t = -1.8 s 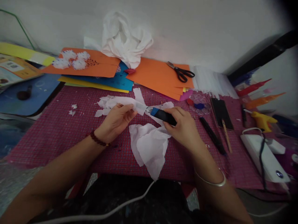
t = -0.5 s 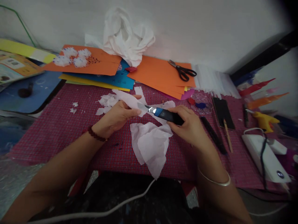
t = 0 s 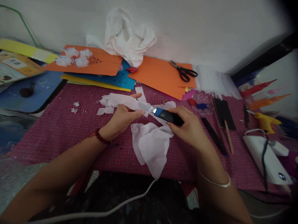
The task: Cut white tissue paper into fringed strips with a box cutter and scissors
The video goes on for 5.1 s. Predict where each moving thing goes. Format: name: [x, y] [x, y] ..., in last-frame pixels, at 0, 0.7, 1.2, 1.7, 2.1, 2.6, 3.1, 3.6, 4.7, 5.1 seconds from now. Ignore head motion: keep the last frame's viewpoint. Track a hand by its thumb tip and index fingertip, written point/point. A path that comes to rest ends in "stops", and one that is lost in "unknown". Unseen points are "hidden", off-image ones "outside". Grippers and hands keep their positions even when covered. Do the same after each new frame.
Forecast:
narrow white tissue strip: [130, 103] [133, 111] [135, 106] [138, 107] [139, 111] [140, 111] [141, 112] [142, 113] [146, 110] [148, 116]
left hand: [146, 112]/[144, 100] [148, 116]/[145, 99] [147, 112]/[142, 120] [147, 115]/[141, 123] [148, 122]/[148, 122] [147, 113]/[143, 127] [146, 115]/[141, 129] [151, 123]/[147, 127] [144, 111]/[139, 113] [147, 118]/[143, 119]

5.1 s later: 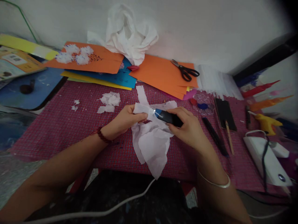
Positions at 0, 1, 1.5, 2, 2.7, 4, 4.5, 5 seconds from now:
blue and black box cutter: [163, 116] [168, 116] [168, 117] [164, 117] [170, 115] [189, 104] [186, 103] [181, 105]
narrow white tissue strip: [149, 114] [149, 118] [151, 119] [150, 121] [149, 121] [142, 92] stops
wide white tissue piece with blue specks: [168, 106] [168, 106] [168, 106] [168, 106] [168, 106] [168, 106] [167, 113] [150, 108]
left hand: [148, 117]/[144, 118] [149, 121]/[146, 122] [149, 115]/[145, 123] [150, 119]/[144, 127] [149, 123]/[144, 129] [163, 116]/[170, 111] [164, 108]/[162, 109] [149, 112]/[149, 105]
right hand: [169, 122]/[163, 114] [174, 122]/[169, 114] [172, 123]/[168, 114] [170, 124]/[164, 115] [176, 123]/[170, 113] [188, 112]/[187, 104] [184, 110]/[185, 103] [182, 110]/[182, 103]

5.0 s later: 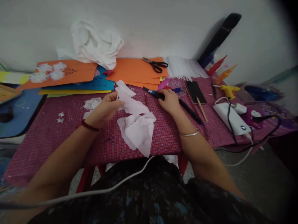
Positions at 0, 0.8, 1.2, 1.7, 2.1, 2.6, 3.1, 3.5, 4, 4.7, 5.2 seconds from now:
blue and black box cutter: [157, 95] [149, 92] stops
wide white tissue piece with blue specks: [131, 103] [141, 103] [137, 104] [138, 103] [137, 103] [139, 101] [141, 105] [142, 105] [145, 105] [137, 103] [130, 105]
right hand: [160, 98]/[158, 93] [147, 96]/[148, 95] [145, 100]/[146, 99] [148, 96]/[151, 99] [148, 97]/[153, 99] [148, 99]/[150, 96] [152, 95]/[154, 99] [152, 95]/[154, 100] [153, 93]/[157, 99] [154, 96]/[153, 100] [141, 108]/[144, 106]

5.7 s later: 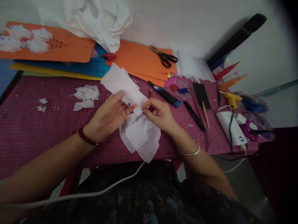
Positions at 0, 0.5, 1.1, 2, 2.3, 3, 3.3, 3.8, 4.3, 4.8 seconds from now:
blue and black box cutter: [165, 94] [163, 94] [143, 107] [148, 103] stops
wide white tissue piece with blue specks: [124, 86] [115, 86] [102, 85] [112, 85] [110, 83] [113, 87] [108, 82] [114, 86] [113, 87] [117, 90]
left hand: [126, 92]/[124, 91] [114, 86]/[108, 84] [103, 81]/[97, 78] [114, 91]/[104, 84] [116, 84]/[106, 82] [122, 88]/[117, 85] [120, 86]/[114, 85] [119, 86]/[113, 88] [123, 91]/[118, 88] [126, 92]/[120, 90]
right hand: [144, 110]/[141, 111] [164, 100]/[163, 91] [149, 115]/[141, 104] [152, 110]/[145, 100] stops

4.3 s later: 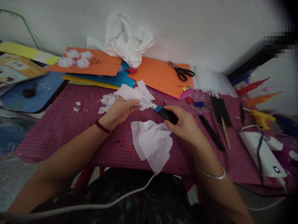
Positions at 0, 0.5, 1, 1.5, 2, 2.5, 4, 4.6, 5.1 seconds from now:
wide white tissue piece with blue specks: [134, 96] [136, 99] [136, 99] [134, 98] [135, 99] [139, 101] [143, 107] [139, 106] [140, 109]
left hand: [142, 101]/[137, 98] [144, 102]/[139, 99] [147, 104]/[141, 101] [143, 104]/[139, 97] [145, 105]/[141, 100] [141, 97]/[143, 99] [150, 112]/[148, 105] [144, 115]/[143, 107] [149, 119]/[146, 115]

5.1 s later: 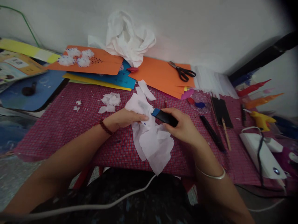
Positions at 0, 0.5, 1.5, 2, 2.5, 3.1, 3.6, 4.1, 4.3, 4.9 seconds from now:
blue and black box cutter: [162, 116] [167, 111] [164, 112] [167, 113] [165, 114] [162, 114] [168, 112] [174, 109] [173, 110] [173, 112]
wide white tissue piece with blue specks: [142, 110] [148, 104] [146, 104] [143, 109] [148, 112] [149, 115] [146, 114] [142, 103] [140, 101] [142, 98]
left hand: [150, 119]/[148, 115] [148, 109]/[148, 102] [145, 105]/[141, 105] [145, 104]/[142, 103] [145, 100]/[146, 105] [150, 107]/[148, 113] [146, 107]/[145, 111] [140, 101]/[140, 95] [138, 98]/[137, 94] [142, 102]/[143, 99]
right hand: [165, 123]/[159, 112] [169, 120]/[165, 107] [167, 120]/[163, 108] [169, 121]/[164, 109] [168, 122]/[162, 110] [165, 121]/[159, 110] [171, 121]/[166, 109] [177, 116]/[173, 107] [176, 117]/[172, 108] [160, 117]/[158, 110]

